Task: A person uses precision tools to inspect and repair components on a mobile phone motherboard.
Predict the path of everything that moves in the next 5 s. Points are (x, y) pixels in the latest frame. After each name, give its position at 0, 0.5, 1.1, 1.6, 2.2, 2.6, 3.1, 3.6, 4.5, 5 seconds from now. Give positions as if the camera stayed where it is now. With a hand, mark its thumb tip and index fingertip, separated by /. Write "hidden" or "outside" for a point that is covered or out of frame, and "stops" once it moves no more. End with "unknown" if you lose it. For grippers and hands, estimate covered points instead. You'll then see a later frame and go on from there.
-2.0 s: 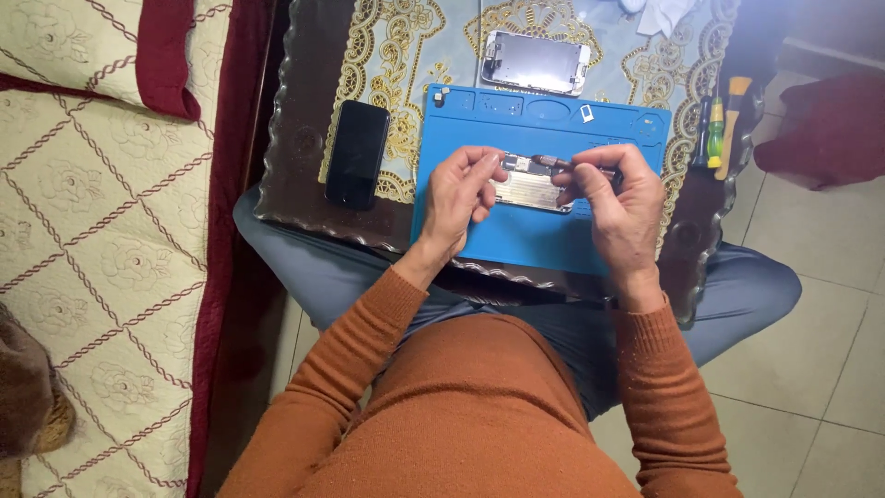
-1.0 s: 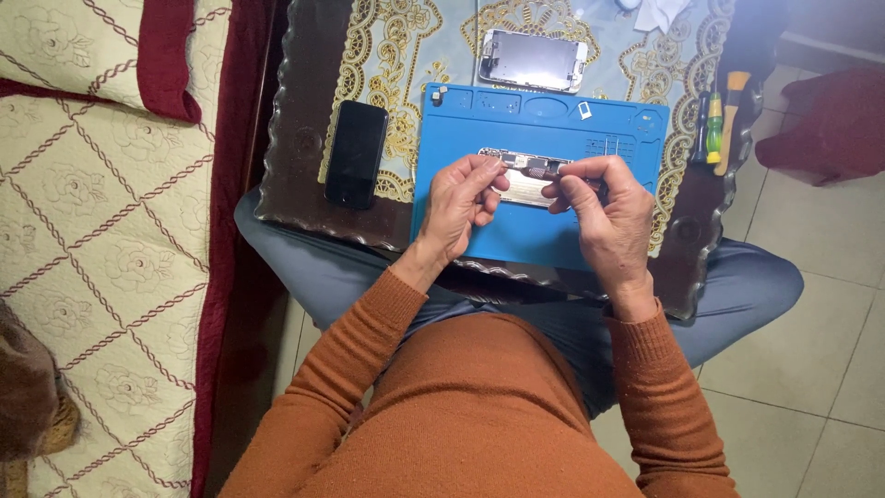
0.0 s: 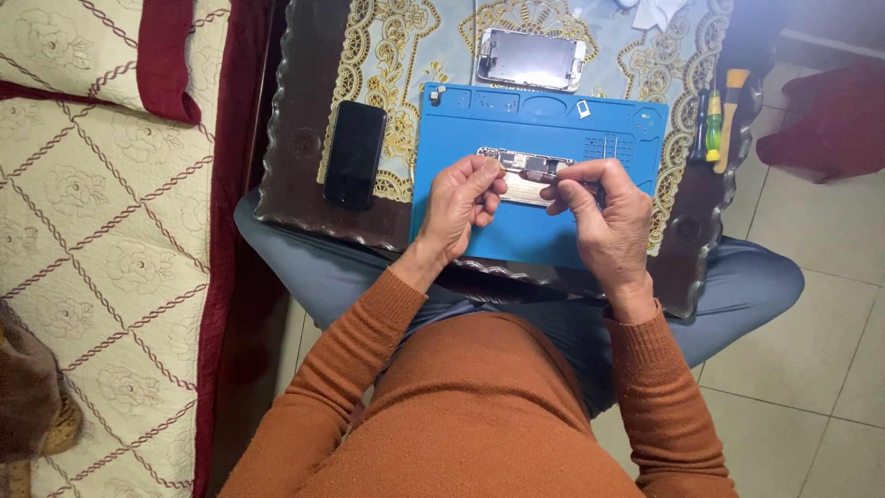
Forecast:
left hand: (493, 161)/(499, 170) (495, 182)/(495, 183) (511, 213)/(509, 192) (515, 214)/(511, 177) (516, 220)/(513, 178) (517, 218)/(512, 179) (525, 167)/(524, 160) (524, 166)/(522, 160) (525, 166)/(516, 171) (526, 166)/(516, 173)
right hand: (561, 180)/(558, 175) (568, 177)/(567, 174) (577, 173)/(578, 175) (572, 177)/(576, 179) (570, 177)/(573, 182) (564, 176)/(566, 178) (567, 178)/(570, 178) (557, 169)/(568, 170) (567, 172)/(575, 168) (570, 169)/(577, 165)

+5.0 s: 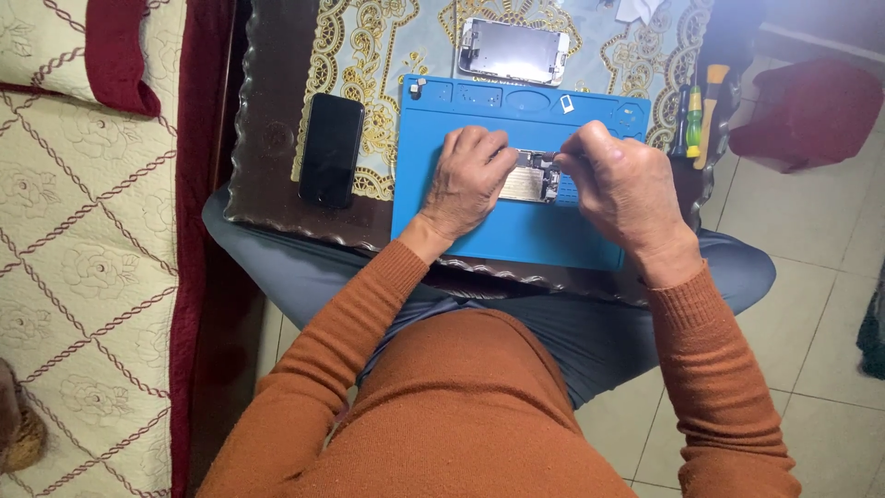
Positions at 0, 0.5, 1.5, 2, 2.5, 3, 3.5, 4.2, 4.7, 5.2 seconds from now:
silver precision screwdriver: (560, 162) (586, 168) (587, 189) (551, 208) (542, 207) (540, 208) (537, 211) (536, 209) (574, 198) (584, 161)
left hand: (519, 155)/(509, 163) (509, 154)/(506, 157) (464, 150)/(475, 141) (464, 198)/(472, 197) (473, 190)/(488, 198) (478, 192)/(485, 197) (479, 191)/(484, 198) (478, 190)/(482, 195) (480, 126)/(477, 128) (486, 123)/(483, 123)
right hand: (564, 159)/(573, 155) (590, 167)/(593, 168) (587, 185)/(590, 187) (560, 205)/(561, 205) (553, 203)/(554, 203) (550, 204)/(551, 206) (545, 209)/(549, 209) (543, 206)/(547, 206) (583, 197)/(586, 199) (589, 158)/(592, 157)

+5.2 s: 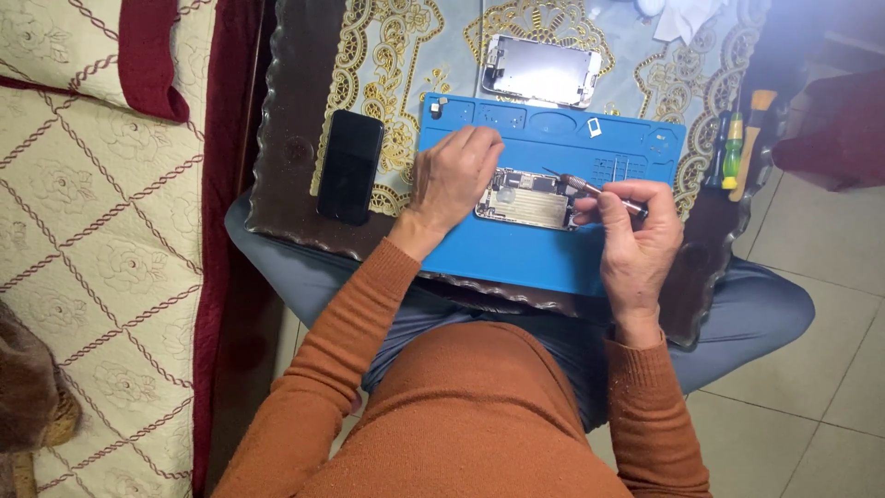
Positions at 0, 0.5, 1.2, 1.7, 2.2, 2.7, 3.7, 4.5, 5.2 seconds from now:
silver precision screwdriver: (596, 192) (563, 146) (566, 152) (557, 190) (539, 219) (536, 225) (534, 230) (536, 228) (540, 225)
left hand: (500, 144)/(497, 143) (499, 146)/(497, 146) (495, 148)/(495, 147) (481, 162)/(484, 168) (475, 184)/(486, 193) (480, 194)/(484, 202) stops
right hand: (602, 190)/(605, 188) (568, 149)/(570, 144) (571, 154)/(570, 150) (561, 196)/(561, 190) (539, 224)/(539, 214) (537, 228)/(534, 221) (537, 235)/(533, 228) (539, 234)/(538, 225) (543, 231)/(542, 222)

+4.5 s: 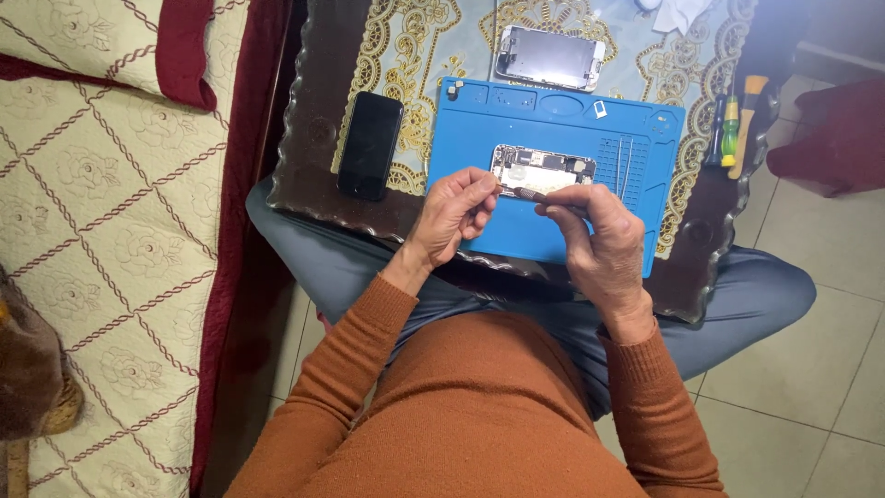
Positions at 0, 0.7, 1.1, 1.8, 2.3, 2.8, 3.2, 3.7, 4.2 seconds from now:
silver precision screwdriver: (548, 199) (551, 197) (552, 177) (526, 167) (524, 166) (517, 163) (506, 161) stops
left hand: (488, 176)/(494, 186) (487, 172)/(497, 184) (496, 192)/(498, 180) stops
right hand: (550, 205)/(549, 196) (554, 202)/(553, 194) (551, 182)/(554, 174) (526, 171)/(533, 166) (526, 170)/(532, 168) (518, 159)/(526, 163) (511, 147)/(524, 165) (524, 153)/(533, 157) (522, 155)/(536, 157)

